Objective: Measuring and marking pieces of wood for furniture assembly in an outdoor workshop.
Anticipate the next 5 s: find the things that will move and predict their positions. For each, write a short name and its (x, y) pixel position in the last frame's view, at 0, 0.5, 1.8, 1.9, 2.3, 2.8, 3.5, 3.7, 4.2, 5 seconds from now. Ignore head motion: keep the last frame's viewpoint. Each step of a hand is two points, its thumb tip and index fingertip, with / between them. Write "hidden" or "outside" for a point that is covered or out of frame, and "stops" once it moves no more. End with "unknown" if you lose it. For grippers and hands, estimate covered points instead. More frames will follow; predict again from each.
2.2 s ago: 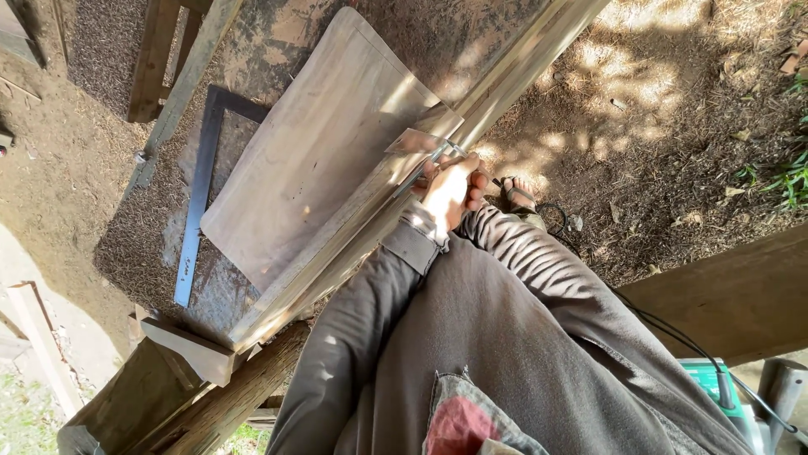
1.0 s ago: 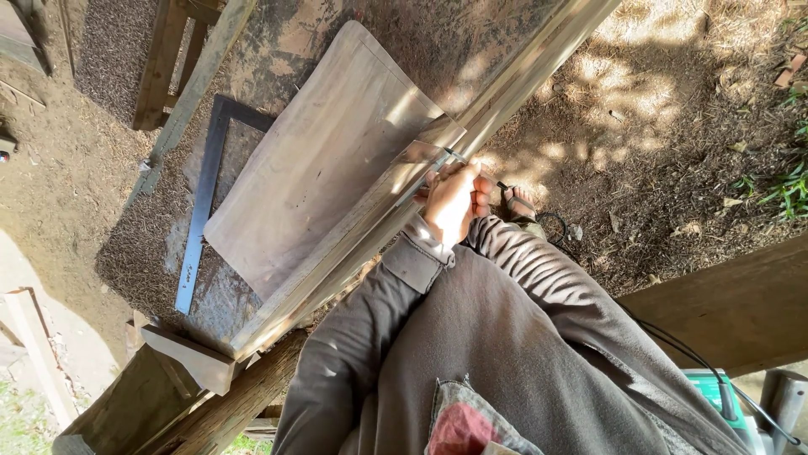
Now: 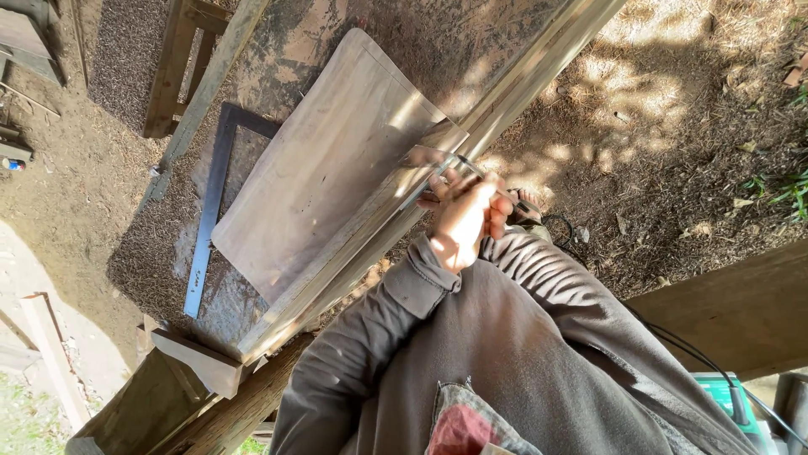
small silver try square: (444, 166) (448, 162) (451, 167) (450, 166) (455, 169) (461, 159) (609, 233) (539, 234) (362, 302) (254, 218)
pen: hidden hidden hidden hidden hidden (385, 226) (348, 229) hidden hidden hidden
narrow wooden plank: (350, 243) (355, 238) (357, 243) (357, 241) (360, 244) (345, 258) (352, 234) (364, 260) stops
curved dark wooden piece: hidden hidden hidden hidden hidden hidden (463, 39) (463, 39) (463, 39) outside
left hand: (489, 172)/(501, 186) (491, 169)/(497, 182) (485, 167)/(494, 183) (485, 167)/(496, 187) (491, 171)/(496, 187) (399, 242)/(407, 241) (363, 251)/(337, 229) (400, 309)/(373, 271) (351, 312)/(331, 293) (322, 233)/(294, 224)
right hand: (480, 161)/(454, 171) (484, 165)/(455, 169) (490, 213)/(502, 207) (498, 207)/(499, 198) (460, 172)/(464, 166) (490, 206)/(487, 202) (577, 282)/(576, 277) (546, 295)/(547, 294) (413, 344)/(408, 330) outside

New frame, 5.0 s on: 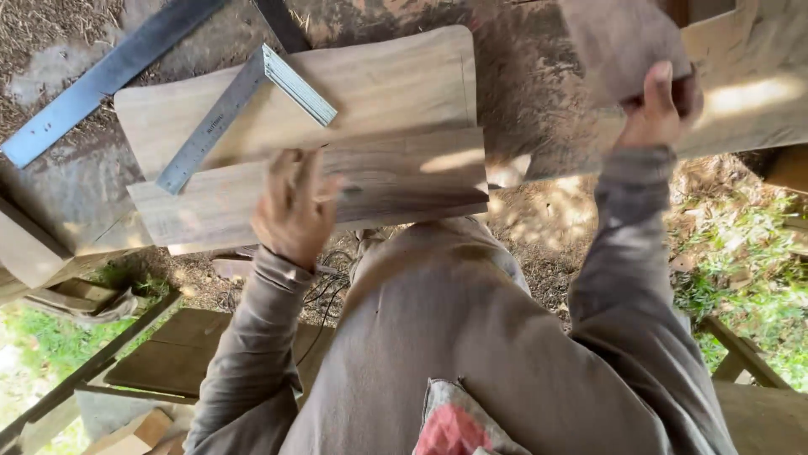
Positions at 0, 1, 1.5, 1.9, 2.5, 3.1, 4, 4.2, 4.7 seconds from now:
pen: hidden (374, 208) (374, 208) (373, 209) (372, 212) (372, 209) (427, 121) (417, 113) (404, 119)
curved dark wooden piece: (621, 44) (418, 178) (416, 181) (417, 181) (417, 181) (415, 183) (423, 157) (429, 153) (423, 158)
left hand: (328, 166)/(306, 139) (379, 215)/(362, 179) (376, 213)/(357, 179) (375, 219)/(361, 183) (372, 221)/(362, 184) (383, 224)/(355, 177) (443, 120)/(439, 115) (433, 122)/(428, 113) (430, 125)/(443, 119)
right hand: (659, 61)/(674, 52) (469, 187)/(470, 131) (469, 199)/(463, 133) (466, 209)/(467, 138) (456, 211)/(463, 138) (463, 212)/(466, 136) (458, 176)/(478, 121) (457, 175)/(477, 124) (458, 180)/(472, 140)

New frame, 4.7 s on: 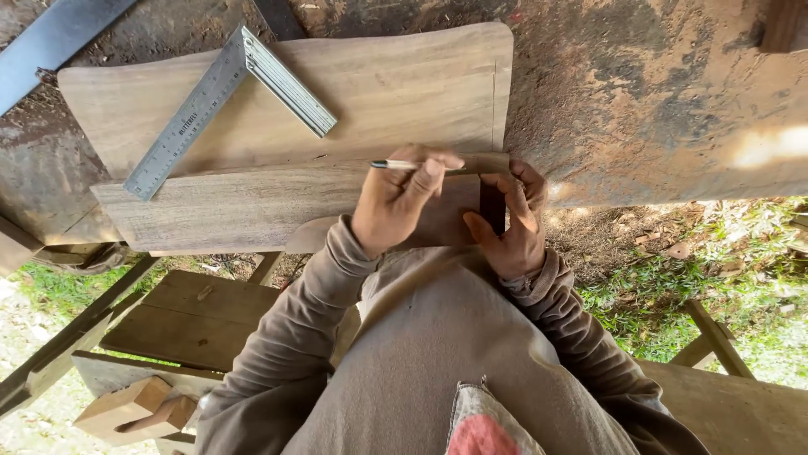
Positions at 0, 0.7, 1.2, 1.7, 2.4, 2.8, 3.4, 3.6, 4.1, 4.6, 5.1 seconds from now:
pen: (410, 164) (435, 174) (435, 170) (374, 220) (285, 273) (139, 400) (192, 334) (178, 321) (165, 288) (174, 295) (180, 293)
curved dark wooden piece: (429, 217) (436, 225) (436, 222) (415, 220) (356, 258) (274, 288) (261, 265) (231, 270) (217, 253) (223, 254) (225, 251)
left hand: (440, 175)/(456, 167) (459, 174)/(458, 170) (460, 173)/(459, 169) (394, 213)/(396, 196) (292, 280)/(289, 257) (197, 367)/(141, 371) (197, 312)/(194, 315) (184, 303)/(179, 307) (190, 291)/(161, 284) (189, 293)/(171, 288) (196, 293)/(177, 287)
right hand: (466, 217)/(487, 177) (466, 218)/(485, 180) (466, 219)/(484, 182) (465, 219)/(487, 183) (398, 278)/(381, 230) (318, 323)/(297, 285) (267, 288)/(264, 284) (253, 317)/(258, 298) (259, 273)/(234, 234) (278, 266)/(262, 227) (277, 266)/(258, 228)

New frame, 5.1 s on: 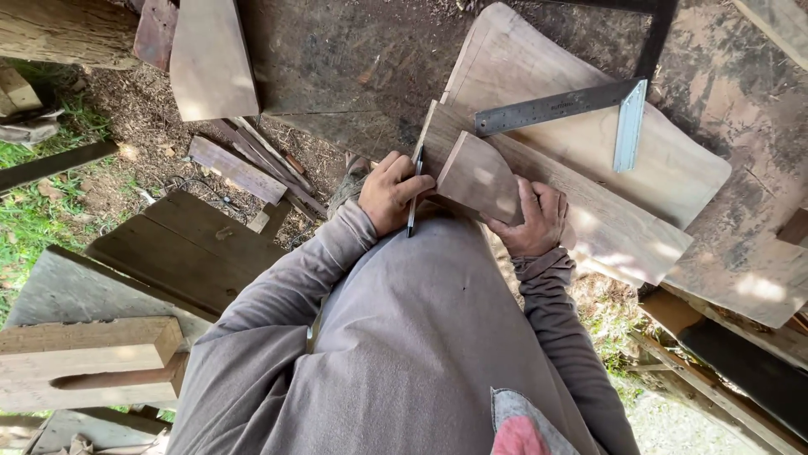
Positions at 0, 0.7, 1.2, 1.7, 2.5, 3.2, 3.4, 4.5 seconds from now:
pen: (415, 190) (385, 152) (511, 92) (467, 92) (468, 114) (437, 190) (473, 239) (452, 177)
curved dark wooden piece: (486, 181) (482, 187) (487, 189) (487, 192) (482, 191) (548, 190) (605, 226) (528, 204)
left hand: (428, 199)/(431, 184) (403, 155)/(404, 138) (506, 118)/(514, 76) (485, 111)/(486, 96) (480, 121)/(476, 118) (456, 186)/(446, 172) (474, 245)/(490, 192) (444, 174)/(457, 156)
right hand: (482, 217)/(519, 180) (483, 219)/(518, 183) (489, 226)/(519, 183) (485, 226)/(514, 184) (484, 227)/(511, 182) (523, 231)/(561, 200) (592, 236)/(595, 206) (543, 245)/(611, 201)

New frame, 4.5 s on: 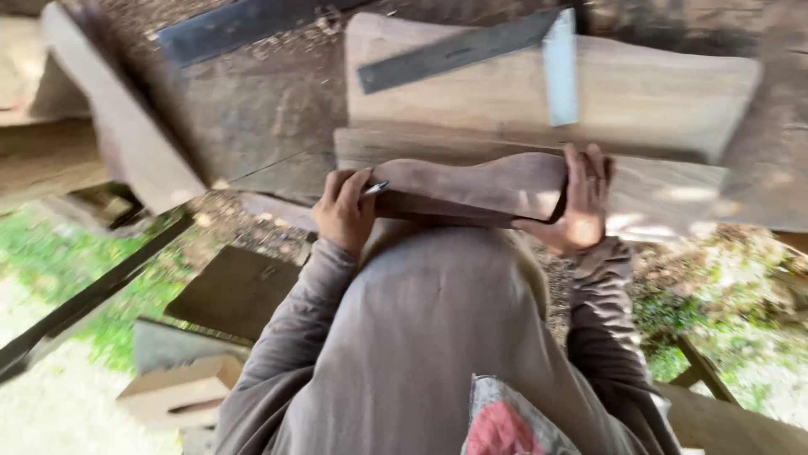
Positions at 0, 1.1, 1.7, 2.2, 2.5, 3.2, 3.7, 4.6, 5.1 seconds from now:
pen: (372, 191) (369, 186) (360, 188) (365, 185) (362, 186) (354, 183) stops
curved dark wooden piece: (470, 190) (464, 186) (466, 189) (464, 185) (465, 180) (458, 178) (459, 173) stops
left hand: (365, 190)/(368, 169) (370, 183)/(361, 161) (373, 182)/(354, 166) (369, 184)/(353, 169) (366, 186)/(352, 171) (363, 179)/(348, 167) (368, 180)/(351, 164) stops
right hand: (514, 222)/(571, 154) (509, 215)/(556, 150) (510, 215)/(554, 154) (511, 216)/(557, 148) (506, 205)/(566, 136) (495, 203)/(559, 135) (495, 201)/(565, 134) (494, 194)/(570, 125) (494, 193)/(567, 127)

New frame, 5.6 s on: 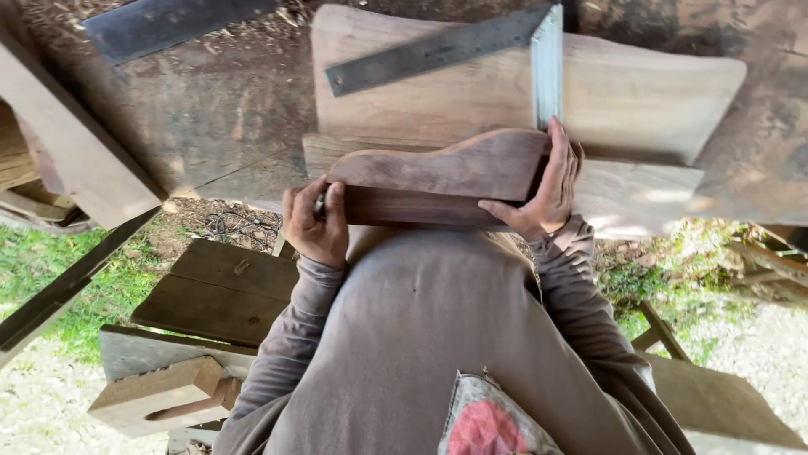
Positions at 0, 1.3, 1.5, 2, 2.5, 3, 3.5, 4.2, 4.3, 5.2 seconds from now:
pen: (319, 203) (315, 211) (316, 212) (343, 217) (338, 202) (332, 206) (319, 208) (281, 207) (271, 207) (270, 198)
curved dark wooden piece: (442, 179) (449, 196) (447, 195) (451, 201) (447, 193) (439, 188) (429, 186) (407, 182) (402, 181) (400, 183)
left hand: (336, 182)/(325, 176) (330, 199)/(323, 188) (331, 200)/(323, 190) (345, 208)/(332, 194) (342, 197)/(326, 178) (334, 195)/(318, 178) (324, 195)/(308, 183) (296, 192)/(283, 184) stops
right hand: (480, 202)/(558, 127) (491, 211)/(556, 145) (490, 213)/(560, 141) (484, 219)/(551, 153) (477, 213)/(552, 152) (476, 215)/(547, 150) (470, 212)/(534, 145) (453, 202)/(511, 133) (449, 202)/(506, 133) (442, 205)/(505, 132)

